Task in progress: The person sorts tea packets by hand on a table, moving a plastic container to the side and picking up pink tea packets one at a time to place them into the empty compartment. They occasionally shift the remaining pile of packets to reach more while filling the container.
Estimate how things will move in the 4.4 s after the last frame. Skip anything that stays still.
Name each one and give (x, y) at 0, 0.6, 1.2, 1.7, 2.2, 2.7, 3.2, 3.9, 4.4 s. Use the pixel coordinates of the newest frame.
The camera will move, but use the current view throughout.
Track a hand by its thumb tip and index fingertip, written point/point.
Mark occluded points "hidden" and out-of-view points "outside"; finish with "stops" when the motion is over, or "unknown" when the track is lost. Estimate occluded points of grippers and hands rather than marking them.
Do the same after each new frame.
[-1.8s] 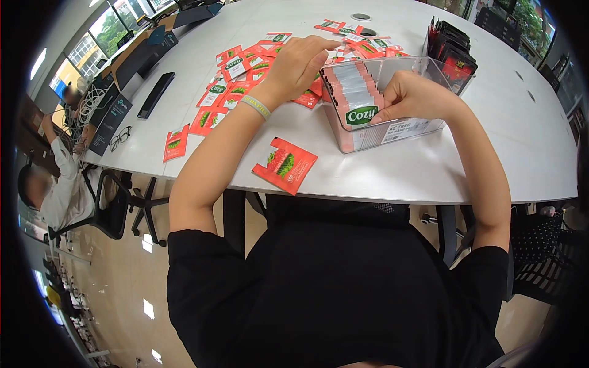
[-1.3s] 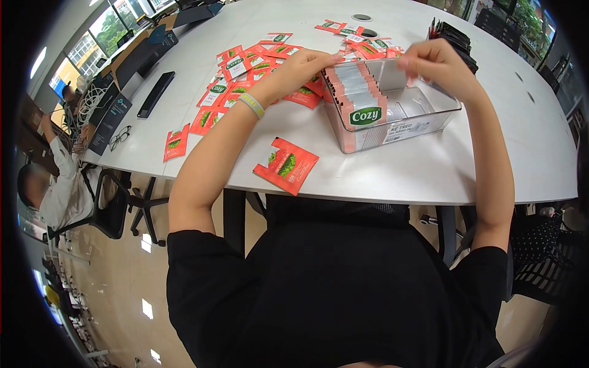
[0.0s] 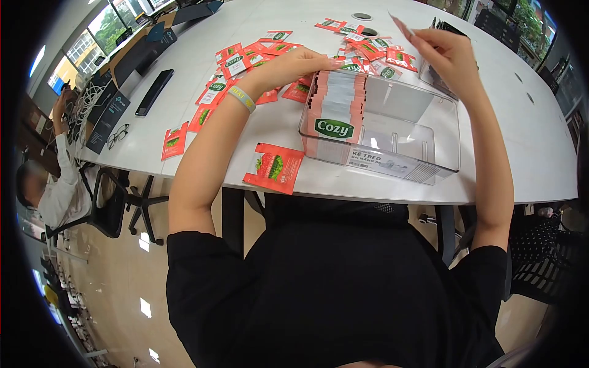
pink Cozy tea packet: (402, 28) (350, 105) (352, 133) (333, 135) (327, 130) (320, 129) stops
pink Cozy tea packet: (387, 72) (387, 72) (387, 72) (387, 72) (387, 72) (388, 71) (391, 71) (353, 115) (339, 123)
pink tea packet with green leaf picture: (273, 167) (273, 167) (273, 167) (273, 167) (273, 167) (273, 167) (270, 141) (273, 128) (273, 128)
left hand: (341, 64)/(329, 82) (335, 64)/(338, 75) (337, 64)/(334, 77) (338, 64)/(332, 76) (335, 63)/(332, 78) (286, 92)/(295, 68) (264, 132)/(281, 67) (304, 64)/(306, 41) (314, 52)/(319, 47)
right hand: (416, 44)/(411, 39) (365, 134)/(354, 109) (375, 138)/(357, 119) (360, 138)/(368, 124) (360, 138)/(373, 134) (389, 75)/(388, 72) (402, 80)/(401, 75) (388, 123)/(360, 105) (364, 135)/(342, 123)

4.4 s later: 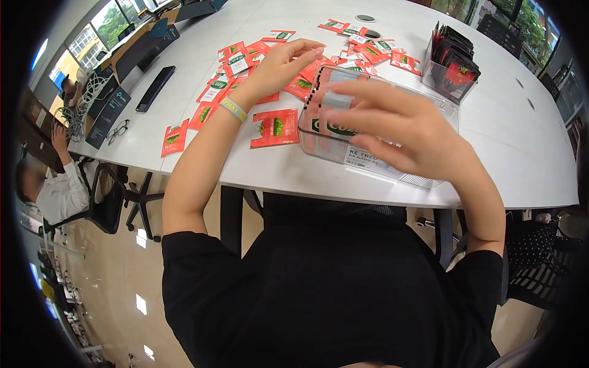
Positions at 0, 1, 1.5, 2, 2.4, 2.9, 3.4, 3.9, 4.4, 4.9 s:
pink Cozy tea packet: (342, 125) (335, 137) (325, 135) stops
pink Cozy tea packet: hidden hidden hidden hidden hidden hidden hidden hidden (363, 68) (360, 50)
left hand: (318, 53)/(323, 48) (326, 53)/(341, 64) (333, 63)/(345, 70) (331, 63)/(332, 78) (328, 66)/(317, 84) (324, 60)/(313, 82) (323, 57)/(319, 79) (324, 61)/(321, 80) (321, 63)/(323, 74) (323, 60)/(321, 79)
right hand: (366, 137)/(345, 125) (368, 139)/(363, 129) (360, 140)/(341, 128) (388, 84)/(378, 63) (386, 72)/(379, 54) (379, 83)/(371, 63) (374, 75)/(370, 52) (372, 80)/(363, 57) (365, 81)/(355, 56) (383, 62)/(376, 44)

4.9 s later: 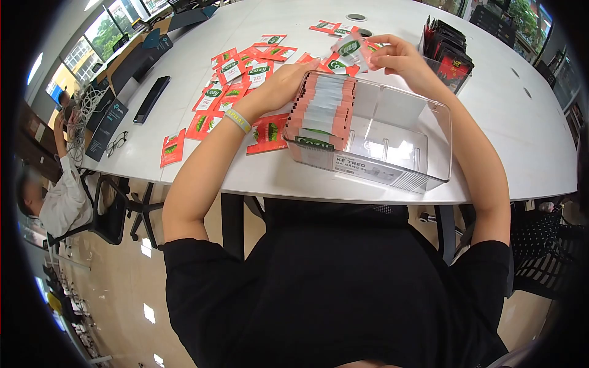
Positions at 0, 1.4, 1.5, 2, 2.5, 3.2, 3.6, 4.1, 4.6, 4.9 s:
pink Cozy tea packet: (351, 50) (342, 141) (341, 140) (321, 126) hidden hidden hidden hidden hidden hidden
left hand: (313, 62)/(314, 81) (320, 99)/(316, 98) (316, 85)/(315, 94) (318, 72)/(325, 85) (317, 74)/(328, 78) (319, 77)/(323, 85) (325, 97)/(325, 84) (319, 69)/(321, 77) (319, 65)/(322, 66) (324, 71)/(327, 80)
right hand: (375, 61)/(367, 43) (361, 154)/(362, 152) (360, 154)/(362, 152) (342, 152)/(358, 149) (365, 153)/(377, 141) (387, 90)/(393, 84) (384, 88)/(391, 84) (392, 97)/(396, 90) (376, 145)/(358, 135) (379, 145)/(360, 133)

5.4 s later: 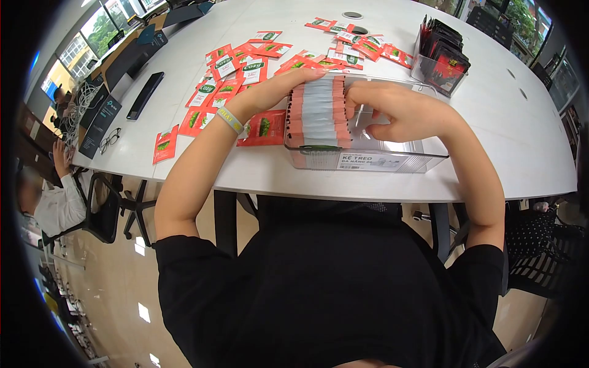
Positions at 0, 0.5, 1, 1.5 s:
left hand: (322, 69)/(325, 80) (322, 74)/(319, 87) (318, 70)/(317, 81) (304, 35)/(326, 67)
right hand: (376, 130)/(358, 117) (375, 130)/(354, 112) (395, 55)/(387, 52) (355, 57)/(356, 54)

